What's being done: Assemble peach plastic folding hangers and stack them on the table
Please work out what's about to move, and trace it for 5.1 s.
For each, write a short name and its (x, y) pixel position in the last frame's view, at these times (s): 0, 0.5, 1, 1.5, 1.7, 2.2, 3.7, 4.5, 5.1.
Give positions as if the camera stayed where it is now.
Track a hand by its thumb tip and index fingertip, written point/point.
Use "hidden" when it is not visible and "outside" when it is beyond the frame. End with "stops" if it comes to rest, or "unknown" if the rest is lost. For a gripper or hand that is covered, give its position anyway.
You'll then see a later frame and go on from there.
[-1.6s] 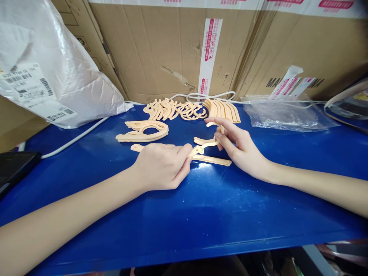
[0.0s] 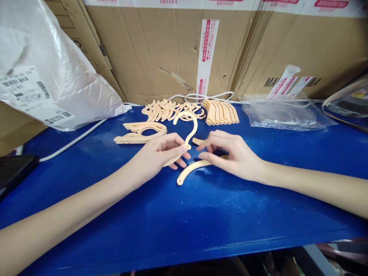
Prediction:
peach plastic hanger hook: (194, 125) (186, 128) (182, 126) (190, 132) (188, 130) (189, 132) (192, 133) (196, 139) (203, 141)
peach plastic hanger arm: (171, 160) (161, 170) (159, 170) (160, 174) (161, 173) (160, 175) (159, 175) (165, 166) (161, 162)
peach plastic hanger arm: (201, 163) (197, 163) (202, 154) (203, 154) (203, 156) (203, 154) (201, 161) (203, 161) (207, 159)
left hand: (191, 148)/(188, 153) (187, 149)/(192, 144) (185, 138)/(188, 142) (189, 147)/(196, 148) (189, 145)/(195, 146) (189, 148)/(195, 147) (192, 154)/(199, 151) (191, 156)/(183, 174) (197, 168)/(193, 163)
right hand: (201, 158)/(198, 152) (199, 166)/(195, 164) (199, 160)/(212, 165) (199, 160)/(202, 157) (200, 162)/(203, 159) (200, 160)/(203, 156) (202, 165)/(212, 167) (200, 165)/(210, 167) (198, 165)/(205, 161)

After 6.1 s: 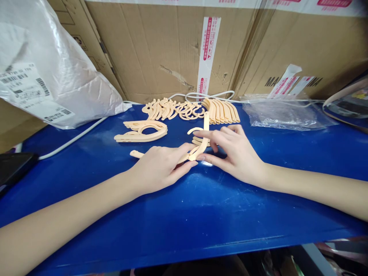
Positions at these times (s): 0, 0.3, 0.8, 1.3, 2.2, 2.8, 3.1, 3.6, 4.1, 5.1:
peach plastic hanger hook: (199, 131) (204, 124) (207, 137) (203, 152) (212, 124) (206, 134) (207, 135) (208, 136) stops
peach plastic hanger arm: (161, 159) (198, 167) (209, 163) (202, 155) (212, 162) (212, 162) (211, 158) (209, 158) (202, 160) (202, 157)
peach plastic hanger arm: (206, 134) (213, 119) (214, 117) (198, 132) (212, 118) (208, 129) (210, 130) (204, 132) (213, 134) (215, 133)
small peach hanger end clip: (200, 139) (200, 139) (200, 139) (200, 139) (200, 139) (206, 145) (181, 140) (182, 143) (185, 145) (171, 128)
small peach hanger end clip: (212, 143) (212, 143) (212, 143) (212, 143) (212, 143) (205, 152) (180, 146) (181, 150) (176, 155) (175, 152)
left hand: (193, 162)/(195, 153) (198, 172)/(206, 158) (199, 169)/(197, 164) (193, 154)/(194, 151) (202, 173)/(197, 166) (200, 169)/(207, 159) (196, 165)/(184, 154) (187, 149)/(179, 144) (187, 150)/(186, 142) (175, 130)/(181, 136)
right hand: (199, 157)/(194, 137) (213, 134)/(214, 141) (214, 128)/(214, 128) (216, 152)/(202, 150) (217, 125)/(212, 117) (211, 133)/(204, 128) (211, 133)/(205, 129) (200, 157)/(201, 151) (197, 167)/(201, 162) (202, 162)/(196, 160)

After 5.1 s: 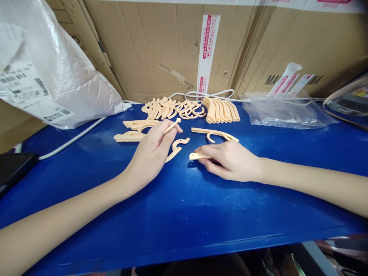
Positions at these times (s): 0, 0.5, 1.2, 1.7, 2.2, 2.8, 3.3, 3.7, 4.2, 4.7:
peach plastic hanger hook: (211, 134) (214, 129) (215, 129) (215, 127) (221, 131) (212, 134) (213, 135) (209, 139) stops
peach plastic hanger arm: (202, 156) (201, 150) (201, 150) (202, 150) (206, 154) (204, 156) (205, 155) (203, 156) (205, 161) (212, 162)
peach plastic hanger arm: (215, 132) (217, 125) (217, 124) (218, 122) (224, 122) (214, 129) (215, 128) (210, 136) (209, 134) (204, 135)
small peach hanger end clip: (171, 127) (186, 137) (190, 145) (190, 144) (186, 153) (185, 152) (187, 152) (188, 158) hidden hidden
left hand: (175, 129)/(181, 135) (187, 139)/(185, 154) (189, 148)/(183, 161) (188, 143)/(183, 161) (198, 159)/(181, 163) (197, 161)/(179, 154) (195, 160)/(180, 154) (190, 159)/(176, 161) (193, 165)/(179, 165) (196, 168)/(185, 171)
right hand: (202, 161)/(196, 159) (201, 155)/(191, 147) (204, 154)/(194, 147) (206, 155)/(195, 146) (204, 159)/(200, 153) (202, 162)/(203, 158) (203, 162)/(202, 158) (201, 162)/(206, 166) (201, 168)/(204, 168) (216, 142)/(212, 150)

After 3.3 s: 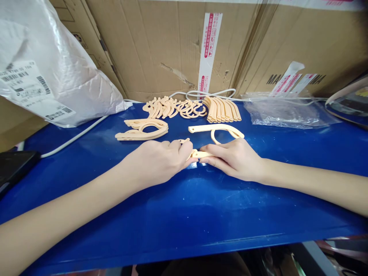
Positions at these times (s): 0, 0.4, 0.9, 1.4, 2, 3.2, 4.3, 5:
peach plastic hanger hook: (214, 133) (210, 137) (208, 137) (208, 137) (199, 141) (196, 126) (199, 136) (214, 160)
peach plastic hanger arm: (206, 154) (204, 155) (206, 160) (213, 161) (214, 166) (212, 188) (209, 164) (220, 180)
peach plastic hanger arm: (216, 127) (211, 134) (210, 133) (205, 134) (196, 136) (202, 121) (201, 128) (213, 157)
small peach hanger end clip: (188, 151) (189, 157) hidden hidden hidden (198, 197) hidden hidden
left hand: (196, 158)/(181, 153) (191, 157)/(177, 160) (194, 164)/(179, 164) (197, 167)/(186, 170) (199, 180)/(187, 178) (201, 179)/(212, 174) (193, 173)/(210, 163) (204, 179)/(210, 174)
right hand: (204, 160)/(203, 157) (202, 161)/(207, 165) (202, 166)/(205, 167) (217, 140)/(213, 149) (213, 127)/(206, 144) (210, 136)/(213, 140) (215, 134)/(209, 126) (213, 133)/(201, 151)

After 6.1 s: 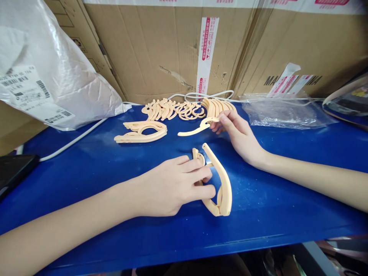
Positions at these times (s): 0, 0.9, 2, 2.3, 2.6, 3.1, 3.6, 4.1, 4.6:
peach plastic hanger hook: (209, 165) (194, 152) (182, 150) hidden hidden hidden hidden hidden hidden
peach plastic hanger arm: (208, 201) (180, 150) (180, 140) (187, 137) (188, 137) (188, 133) (188, 134) (190, 138) (190, 137)
peach plastic hanger arm: (221, 172) (197, 164) (185, 161) (190, 159) (191, 154) (191, 147) (193, 145) (194, 150) (194, 149)
small peach hanger end clip: (199, 157) (194, 143) (187, 141) hidden hidden hidden hidden (191, 140) hidden
small peach hanger end clip: (202, 126) (205, 136) (210, 140) (204, 135) (204, 137) (206, 139) (213, 141) (212, 146) (210, 145)
left hand: (191, 186)/(206, 194) (191, 154)/(192, 147) (175, 143)/(179, 144) (195, 164)/(193, 156) (194, 157)/(188, 161) (191, 150)/(189, 153) (191, 151)/(195, 148) (191, 155)/(200, 145) (192, 153)/(200, 145)
right hand: (220, 116)/(217, 123) (204, 138)/(200, 140) (200, 147)/(195, 134) (206, 137)/(200, 141) (208, 135)/(208, 147) (204, 141)/(211, 150) (202, 145)/(214, 152) (204, 149)/(213, 153) (204, 150)/(214, 151)

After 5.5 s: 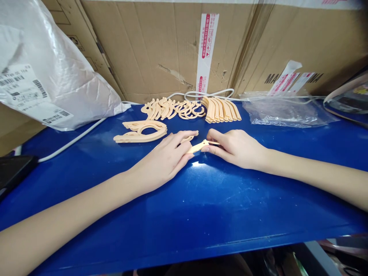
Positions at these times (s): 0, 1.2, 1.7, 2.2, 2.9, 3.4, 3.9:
peach plastic hanger hook: hidden hidden hidden (181, 152) (187, 151) (192, 150) (193, 153)
peach plastic hanger arm: (190, 136) (192, 137) (193, 139) (189, 135) (184, 134) (187, 135) (181, 168)
peach plastic hanger arm: (194, 149) (195, 149) (196, 152) (190, 173) (193, 176) (197, 168) (205, 170)
small peach hanger end clip: hidden hidden hidden (192, 137) (192, 136) (192, 136) (185, 150)
small peach hanger end clip: (214, 143) (214, 146) (217, 151) (217, 173) (203, 164) (205, 163) (200, 161)
left hand: (193, 154)/(194, 152) (193, 155)/(199, 147) (192, 156)/(199, 152) (187, 153)/(191, 154) (188, 152)/(196, 146) (188, 148)/(196, 145) (180, 147)/(196, 144)
right hand: (203, 147)/(212, 146) (204, 151)/(216, 147) (205, 154)/(217, 151) (217, 174)/(217, 174) (208, 190)/(211, 176) (216, 172)/(201, 173) (211, 149)/(202, 156)

